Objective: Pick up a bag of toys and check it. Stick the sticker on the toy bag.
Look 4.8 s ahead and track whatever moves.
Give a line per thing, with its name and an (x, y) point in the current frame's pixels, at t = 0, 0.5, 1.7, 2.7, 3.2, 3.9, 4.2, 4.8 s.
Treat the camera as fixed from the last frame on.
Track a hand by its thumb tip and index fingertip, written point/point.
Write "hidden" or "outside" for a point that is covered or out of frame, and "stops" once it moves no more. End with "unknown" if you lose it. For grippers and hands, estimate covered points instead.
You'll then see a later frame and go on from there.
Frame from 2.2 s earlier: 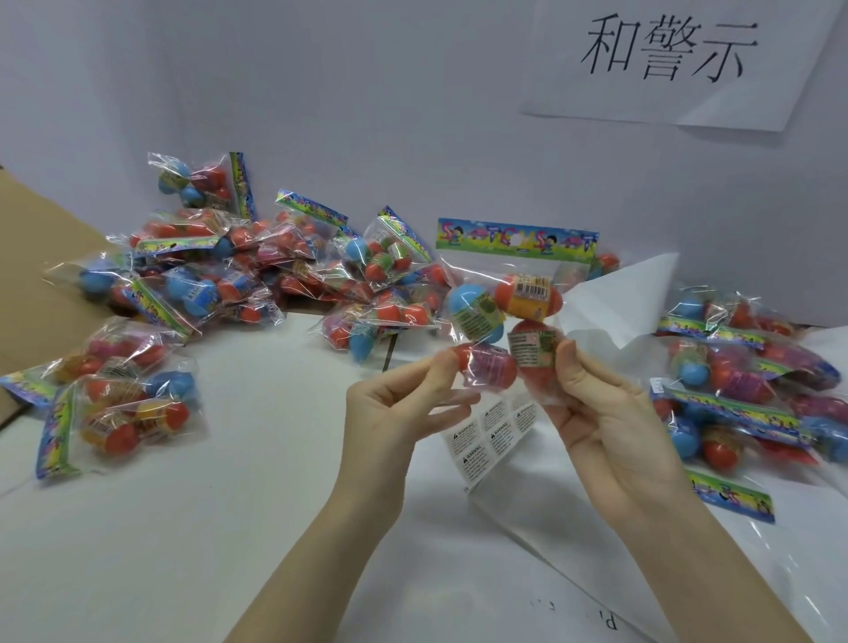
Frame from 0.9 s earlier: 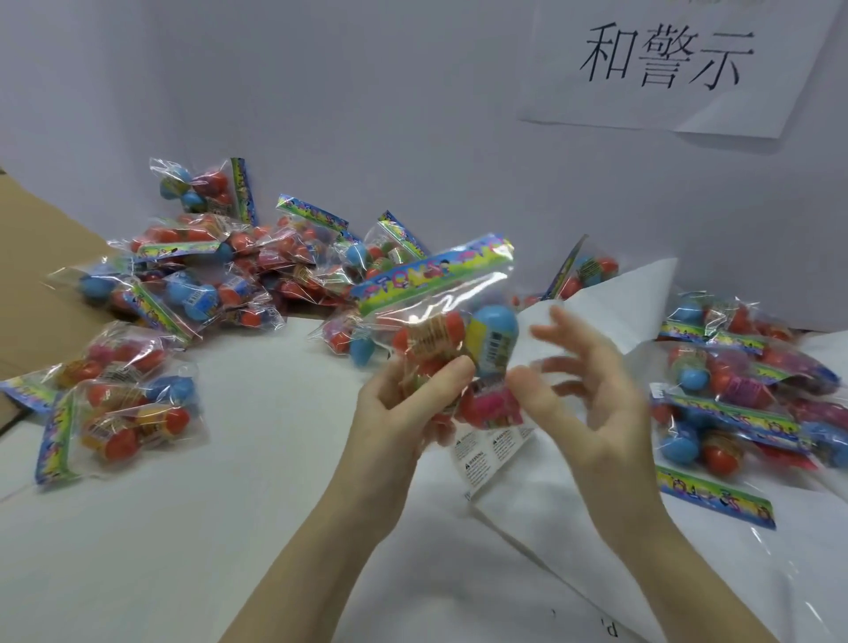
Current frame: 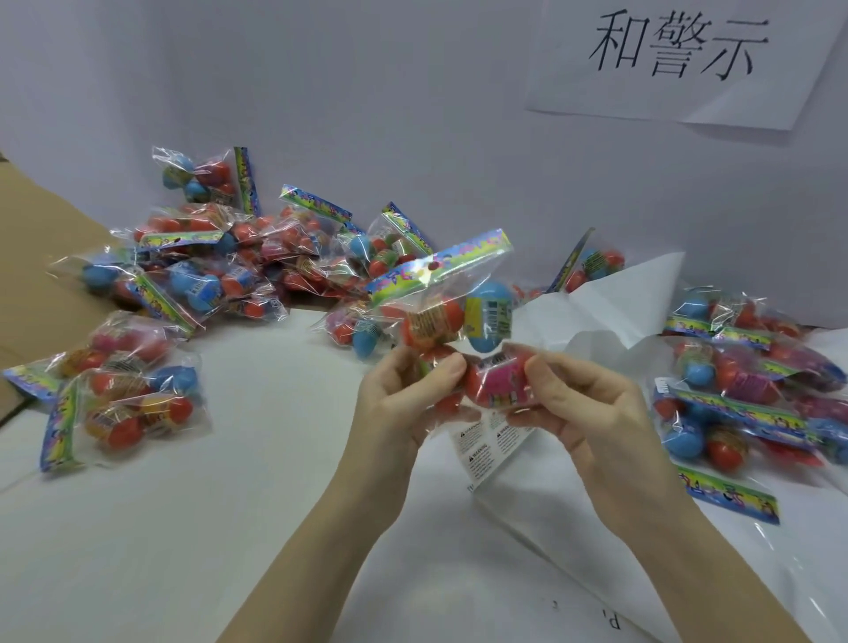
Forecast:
toy bag with blue, pink and red eggs: (458, 334) (465, 324) (474, 320) (410, 323) (412, 341) stops
white sheet of warning stickers: (496, 437) (496, 437) (496, 437) (497, 421) stops
left hand: (466, 367)/(476, 342) (498, 370)/(502, 343) (486, 363)/(467, 328) (427, 357)/(429, 333) (435, 350)/(450, 336) stops
right hand: (527, 377)/(499, 346) (453, 415)/(470, 376) (521, 364)/(498, 349) (498, 395)/(533, 374) (516, 384)/(542, 359) (527, 381)/(533, 369) (520, 380)/(532, 371) (526, 384)/(531, 361)

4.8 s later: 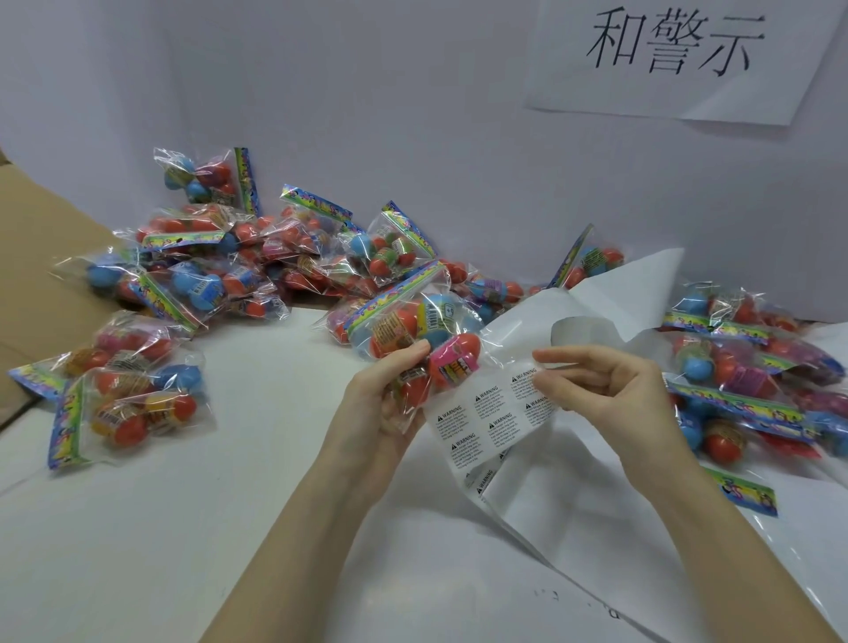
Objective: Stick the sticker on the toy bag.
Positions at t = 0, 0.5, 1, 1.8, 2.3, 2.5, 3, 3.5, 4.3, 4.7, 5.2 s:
toy bag with blue, pink and red eggs: (415, 339) (417, 338) (416, 341) (378, 343) (417, 319) (423, 324) (449, 334) (456, 347) (443, 336) stops
white sheet of warning stickers: (496, 415) (495, 417) (488, 415) (458, 408) (469, 427) stops
small white warning sticker: (525, 383) (527, 392) (519, 392) (494, 385) (557, 346) (571, 328) (545, 316) (561, 323) (529, 360) (513, 370) (503, 378)
left hand: (433, 350)/(450, 337) (432, 354)/(446, 343) (431, 353)/(445, 338) (398, 342)/(402, 336) (461, 356)/(442, 331) (442, 372)/(439, 339) (462, 387)/(468, 351) (489, 412)/(482, 346) (474, 388)/(467, 336) (475, 390)/(463, 332) (493, 396)/(472, 332)
right hand: (526, 379)/(531, 356) (530, 386)/(533, 375) (522, 383)/(529, 379) (498, 403)/(499, 405) (552, 363)/(564, 340) (574, 354)/(577, 322) (526, 383)/(552, 315) (535, 374)/(565, 314) (525, 364)/(547, 342) (503, 372)/(524, 351) (478, 406)/(499, 344)

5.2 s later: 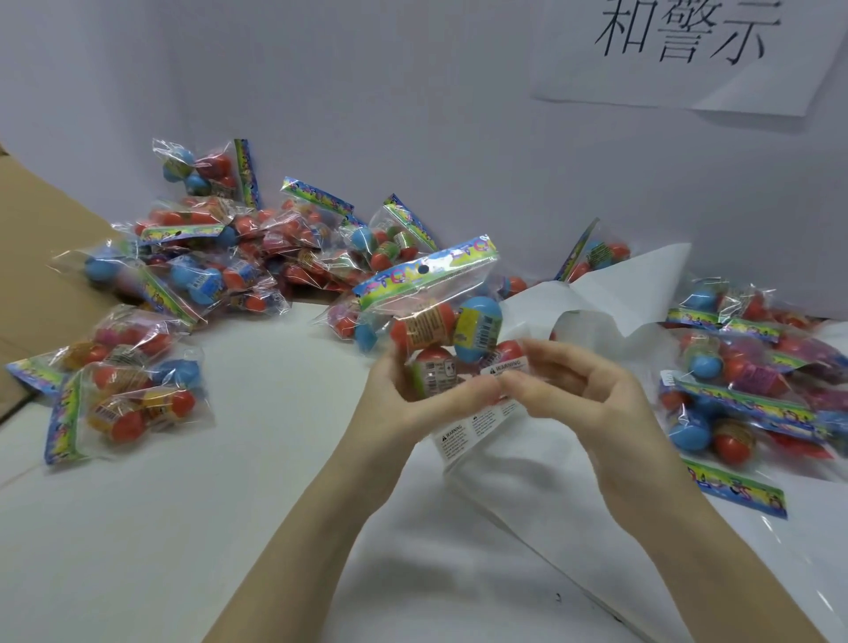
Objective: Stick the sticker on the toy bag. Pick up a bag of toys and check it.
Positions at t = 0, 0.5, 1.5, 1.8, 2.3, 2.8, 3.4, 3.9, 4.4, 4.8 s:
toy bag with blue, pink and red eggs: (444, 329) (440, 336) (787, 328) stops
toy bag with one blue and three red-orange eggs: (129, 407) (129, 407) (129, 407) (140, 400) (527, 335) (500, 339) (540, 375) (569, 295) (447, 316) (465, 312)
small white warning sticker: (506, 375) (498, 392) (744, 295) stops
left hand: (496, 395)/(474, 328) (495, 409)/(466, 340) (241, 354)/(190, 327) (217, 393)/(188, 364) (532, 412)/(519, 329) (512, 385)/(524, 380) (508, 358)/(514, 345) (453, 336)/(432, 294) (467, 361)/(494, 344) (462, 332)/(490, 331)
right hand: (480, 405)/(502, 341) (525, 367)/(485, 374) (525, 367)/(555, 310) (517, 389)/(536, 341) (525, 383)/(493, 366) (527, 375)/(490, 381) (546, 371)/(538, 348) (530, 344)/(557, 309) (502, 360)/(523, 310) (542, 364)/(543, 323)

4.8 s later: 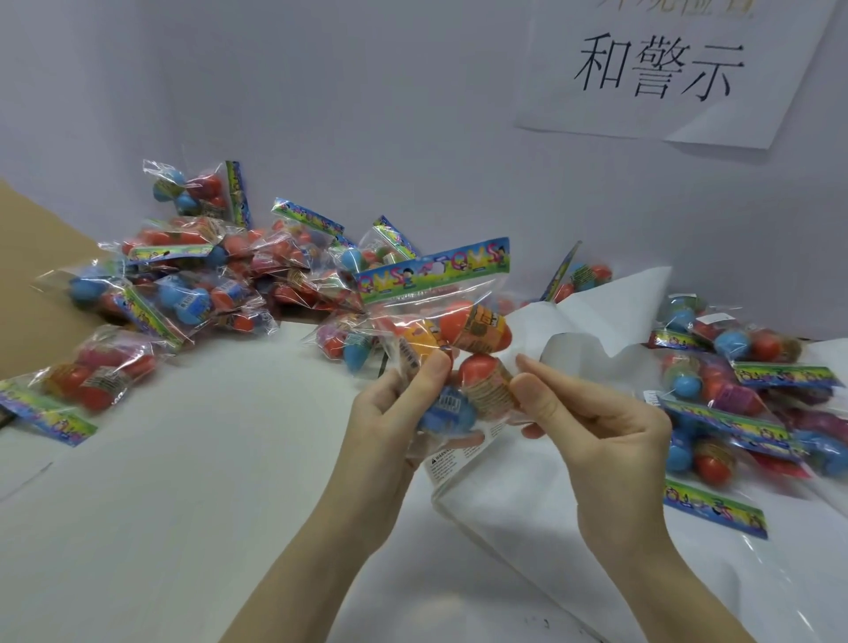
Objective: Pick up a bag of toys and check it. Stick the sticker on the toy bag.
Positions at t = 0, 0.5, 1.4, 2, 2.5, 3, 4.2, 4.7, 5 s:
toy bag with one blue and three red-orange eggs: (448, 347) (469, 340) (465, 332) (473, 335) (478, 334) (475, 335) (480, 336) (495, 345) (545, 325)
left hand: (448, 359)/(476, 355) (444, 364)/(489, 362) (428, 370)/(464, 346) (431, 372)/(466, 346) (436, 381)/(455, 334) (433, 381)/(450, 329) (434, 379)/(473, 353) (458, 374)/(494, 359) (470, 381)/(477, 338)
right hand: (525, 390)/(526, 350) (534, 365)/(540, 329) (523, 360)/(518, 374) (515, 379)/(527, 382) (513, 386)/(531, 384) (527, 380)/(525, 377) (538, 357)/(512, 347) (555, 363)/(510, 370) (558, 351)/(576, 329)

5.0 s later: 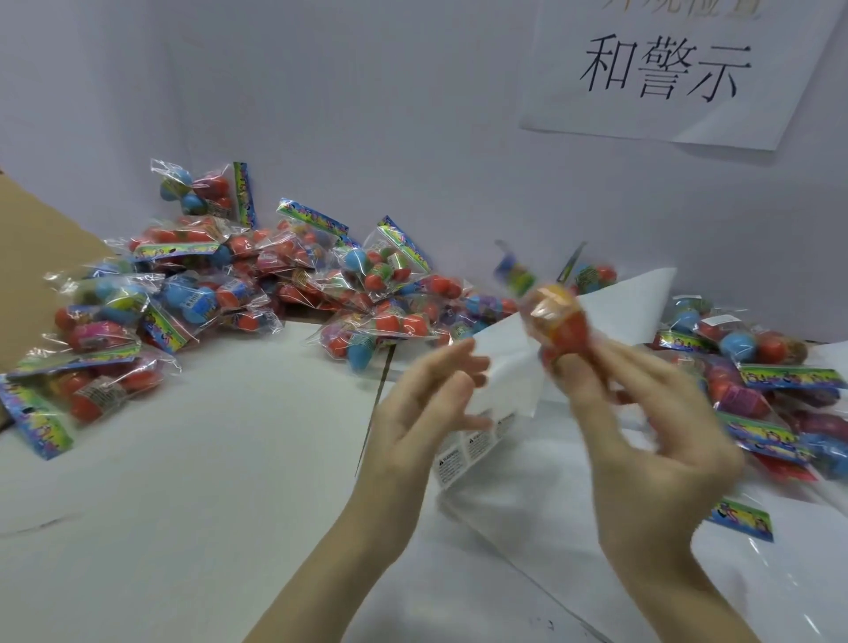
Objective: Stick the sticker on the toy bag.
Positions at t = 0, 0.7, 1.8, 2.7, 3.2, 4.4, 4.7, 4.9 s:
toy bag with one blue and three red-orange eggs: (554, 325) (417, 335) (388, 341) (387, 341) (391, 346) (387, 354) (379, 355) (376, 358)
white sheet of warning stickers: (477, 435) (477, 435) (474, 415) (476, 416) (482, 423) (471, 432) (466, 427) (461, 427)
left hand: (477, 381)/(483, 338) (452, 389)/(452, 374) (399, 347)/(425, 329) (401, 347)/(426, 325) (409, 349)/(430, 330) (399, 354)/(419, 338) (392, 352)/(410, 338) (390, 352)/(408, 336)
right hand: (565, 351)/(583, 329) (527, 369)/(526, 351) (498, 401)/(527, 370) (484, 397)/(517, 385) (497, 399)/(531, 359) (484, 407)/(481, 384) (476, 411)/(471, 385) (467, 416)/(463, 398)

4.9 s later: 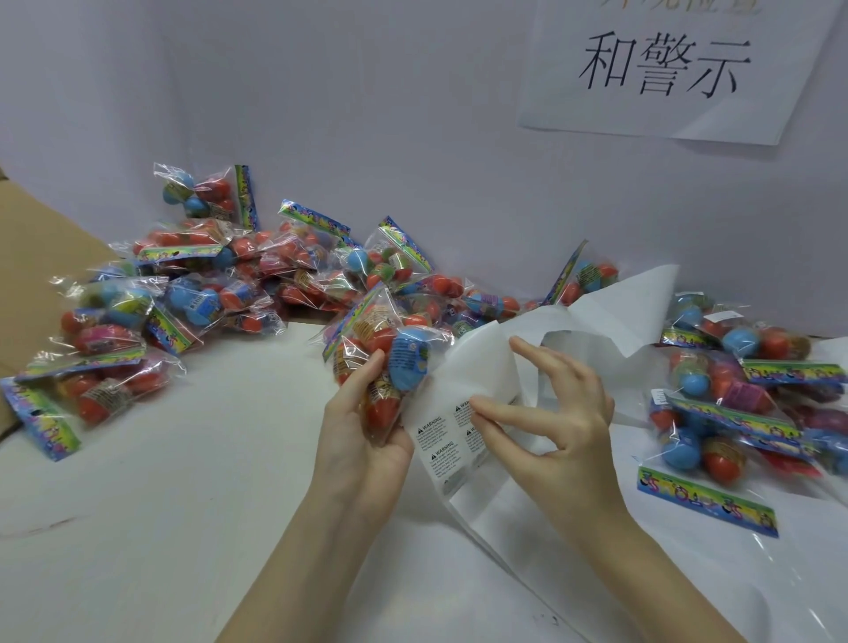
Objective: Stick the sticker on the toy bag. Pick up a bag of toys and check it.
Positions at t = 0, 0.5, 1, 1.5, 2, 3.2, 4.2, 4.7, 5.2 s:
toy bag with one blue and three red-orange eggs: (379, 357) (369, 316) (429, 338) (430, 347) (432, 345) (454, 347) (713, 394) stops
toy bag with multicolored eggs: hidden hidden hidden hidden hidden (360, 342) (360, 342) (389, 324) (438, 210)
white sheet of warning stickers: (464, 424) (482, 432) stops
small white warning sticker: (466, 414) (553, 351) (574, 305) (546, 359) (505, 391) (506, 406) (671, 351) hidden hidden
left hand: (392, 351)/(410, 335) (393, 337)/(384, 324) (442, 390)/(466, 368) (457, 384)/(459, 357) (466, 386)/(464, 356) (478, 393)/(481, 366) (254, 331)/(248, 328) (404, 333)/(409, 299) (390, 241)/(400, 237)
right hand: (470, 414)/(466, 396) (516, 400)/(540, 354) (531, 393)/(587, 308) (556, 380)/(553, 354) (496, 401)/(509, 380) (527, 375)/(469, 396) (548, 351)/(563, 316) (535, 374)/(565, 321) (563, 357)/(559, 319)

